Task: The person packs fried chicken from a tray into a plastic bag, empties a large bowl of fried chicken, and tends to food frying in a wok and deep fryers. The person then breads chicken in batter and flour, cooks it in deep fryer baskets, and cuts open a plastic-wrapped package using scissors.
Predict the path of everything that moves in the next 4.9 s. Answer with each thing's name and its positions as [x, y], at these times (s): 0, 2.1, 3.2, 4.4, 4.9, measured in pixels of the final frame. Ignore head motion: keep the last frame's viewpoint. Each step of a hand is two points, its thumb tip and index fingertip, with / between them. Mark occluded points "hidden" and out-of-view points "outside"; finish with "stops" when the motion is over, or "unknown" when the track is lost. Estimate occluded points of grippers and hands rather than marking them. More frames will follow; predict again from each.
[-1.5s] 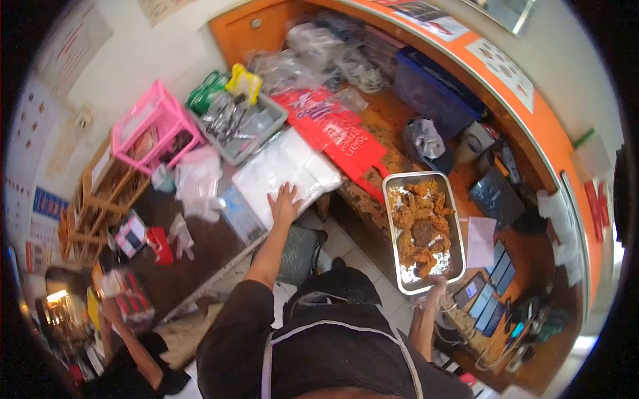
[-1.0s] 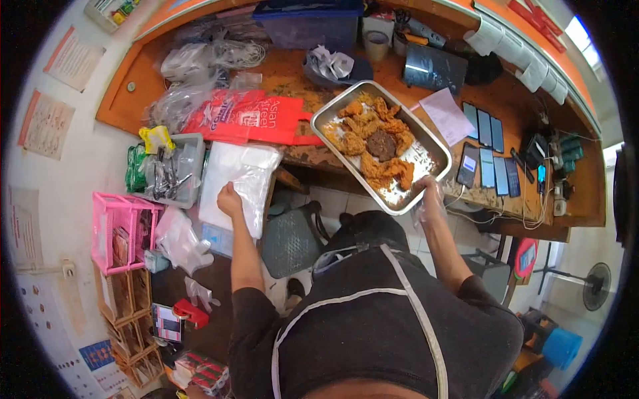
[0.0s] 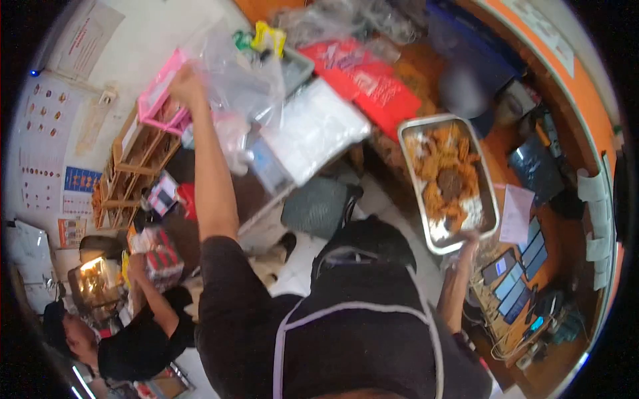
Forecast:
rectangular metal tray: [448, 183] [322, 386] [245, 359] [129, 253] [129, 253]
clear plastic bag: [238, 82] [390, 394] [352, 382] [119, 319] [109, 320]
fried chicken pieces with a dark patty: [445, 178] [321, 381] [246, 354] [124, 250] [124, 250]
left hand: [212, 54]/[212, 54] [378, 388]/[378, 388] [341, 376]/[339, 373] [131, 340]/[128, 326] [109, 320]/[108, 319]
right hand: [467, 225]/[465, 227] [359, 362]/[355, 358] [277, 363]/[272, 355] [119, 319]/[122, 314] [100, 314]/[102, 313]

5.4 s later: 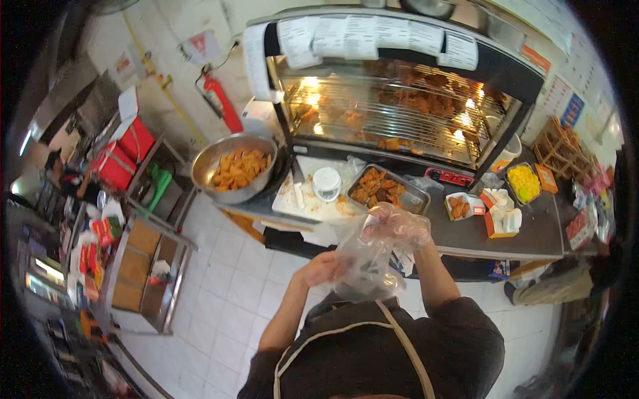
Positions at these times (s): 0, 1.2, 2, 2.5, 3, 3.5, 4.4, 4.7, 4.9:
rectangular metal tray: [389, 193] [389, 193] [389, 193] [389, 193] [389, 193] [389, 197] [342, 248] [374, 206] [424, 180]
clear plastic bag: [367, 257] [364, 262] [337, 254] [342, 252] [336, 256] [296, 276] [303, 198] [319, 193] [374, 173]
fried chicken pieces with a dark patty: [377, 189] [377, 189] [377, 189] [377, 189] [377, 189] [378, 190] [328, 253] [347, 191] [412, 175]
left hand: [337, 264]/[348, 261] [341, 248]/[341, 252] [308, 251]/[307, 255] [316, 263]/[288, 246] [327, 286]/[329, 286] [251, 254]/[256, 248] [317, 233]/[318, 224] [341, 234]/[344, 222] [386, 185]/[387, 181]
right hand: [364, 235]/[364, 230] [356, 254]/[361, 249] [366, 240]/[373, 241] [360, 219]/[367, 218] [387, 221]/[386, 218] [413, 214]/[416, 217] [396, 243]/[392, 240] [408, 225]/[406, 225] [452, 194]/[452, 184]

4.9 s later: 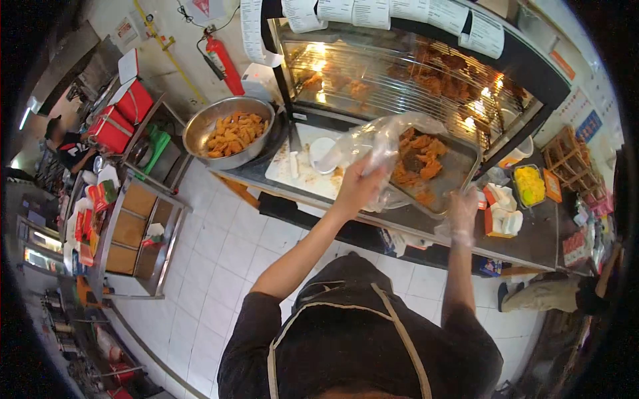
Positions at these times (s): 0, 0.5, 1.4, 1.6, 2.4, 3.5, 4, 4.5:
rectangular metal tray: [427, 168] [410, 139] [411, 201] [393, 192] hidden hidden [375, 169] [375, 169]
clear plastic bag: [373, 152] [364, 170] [308, 154] [260, 176] [256, 250] [161, 226] stops
fried chicken pieces with a dark patty: [415, 160] [366, 172] [333, 153] [278, 157] hidden hidden hidden hidden
left hand: [383, 170]/[386, 166] [342, 157]/[340, 156] [275, 119]/[278, 108] [191, 150]/[192, 138] [165, 250]/[170, 253] [161, 290]/[164, 291] [129, 228]/[132, 232] [168, 143]/[176, 144]
right hand: [456, 190]/[457, 178] [444, 153]/[438, 138] [435, 229]/[442, 224] [409, 226]/[415, 220] [197, 262]/[187, 245] [139, 213]/[140, 214] [214, 231]/[217, 230] [217, 217]/[221, 217]

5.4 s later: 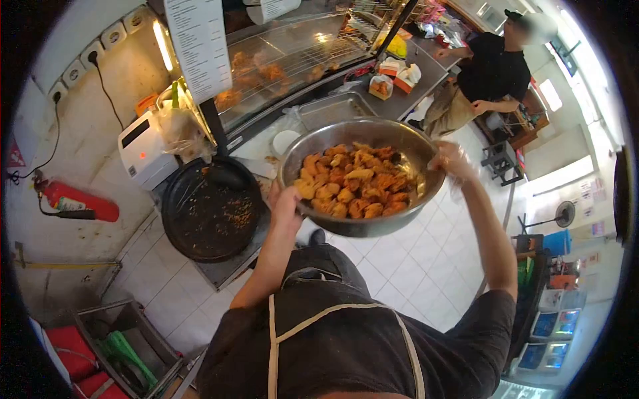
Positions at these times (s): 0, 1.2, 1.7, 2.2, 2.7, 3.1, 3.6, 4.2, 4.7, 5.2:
large steel bowl: [361, 176] [374, 105] [385, 106] [392, 123] [386, 110] [388, 108] [388, 106] [388, 107] [390, 98] [384, 93]
heap of fried chicken wings: [354, 182] [334, 112] [340, 112] [342, 119] [336, 115] [336, 114] [331, 112] stops
left hand: [299, 192]/[295, 177] [330, 116]/[328, 116] [336, 115]/[333, 113] [347, 136]/[343, 134] [336, 124]/[332, 125] [341, 121]/[342, 120] [338, 120]/[340, 120] [338, 129]/[343, 128] [336, 112]/[345, 112] [336, 115]/[345, 113]
right hand: [434, 161]/[428, 151] [414, 68]/[407, 59] [422, 71]/[424, 68] [438, 97]/[433, 91] [422, 78]/[421, 74] [423, 69]/[422, 67] [430, 74]/[431, 71] [428, 67]/[430, 65] [426, 54]/[430, 54] [420, 46]/[421, 45]

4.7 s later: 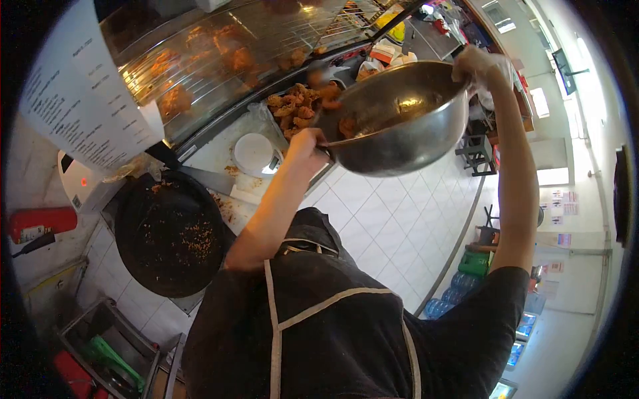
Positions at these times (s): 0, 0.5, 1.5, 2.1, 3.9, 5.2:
large steel bowl: [393, 118] [387, 113] [267, 224] [258, 390] outside outside
left hand: [320, 132]/[331, 131] [320, 136]/[331, 133] [230, 307]/[230, 300] outside outside outside
right hand: [455, 74]/[460, 76] [454, 66]/[456, 65] [385, 201]/[374, 208] [348, 265]/[328, 268] outside unknown

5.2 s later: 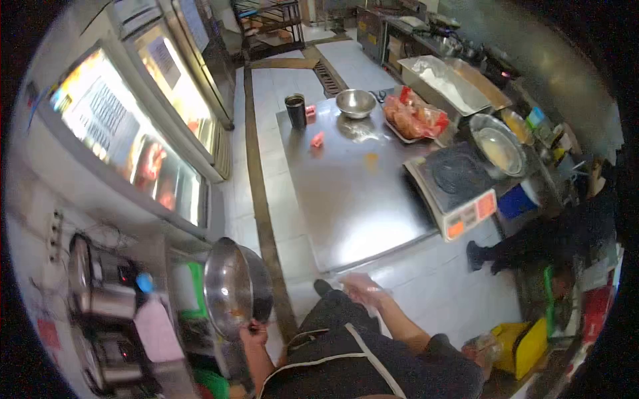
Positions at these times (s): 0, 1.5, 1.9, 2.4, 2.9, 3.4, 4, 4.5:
large steel bowl: [238, 289] [285, 51] [355, 48] [421, 54] [451, 79] hidden hidden hidden
long metal tongs: hidden hidden hidden [459, 42] [459, 42] [459, 42] [459, 42] [454, 28]
left hand: [249, 319]/[251, 319] [265, 59]/[265, 62] [316, 45]/[315, 47] [335, 52]/[334, 53] [393, 29]/[392, 30] [392, 41]/[392, 44] [390, 42]/[389, 45] [393, 35]/[393, 38]
right hand: [343, 280]/[342, 284] [290, 54]/[293, 58] [349, 55]/[349, 56] [414, 57]/[415, 60] [450, 80]/[451, 83] [452, 83]/[452, 86] [446, 30]/[446, 31] [444, 19]/[443, 20]

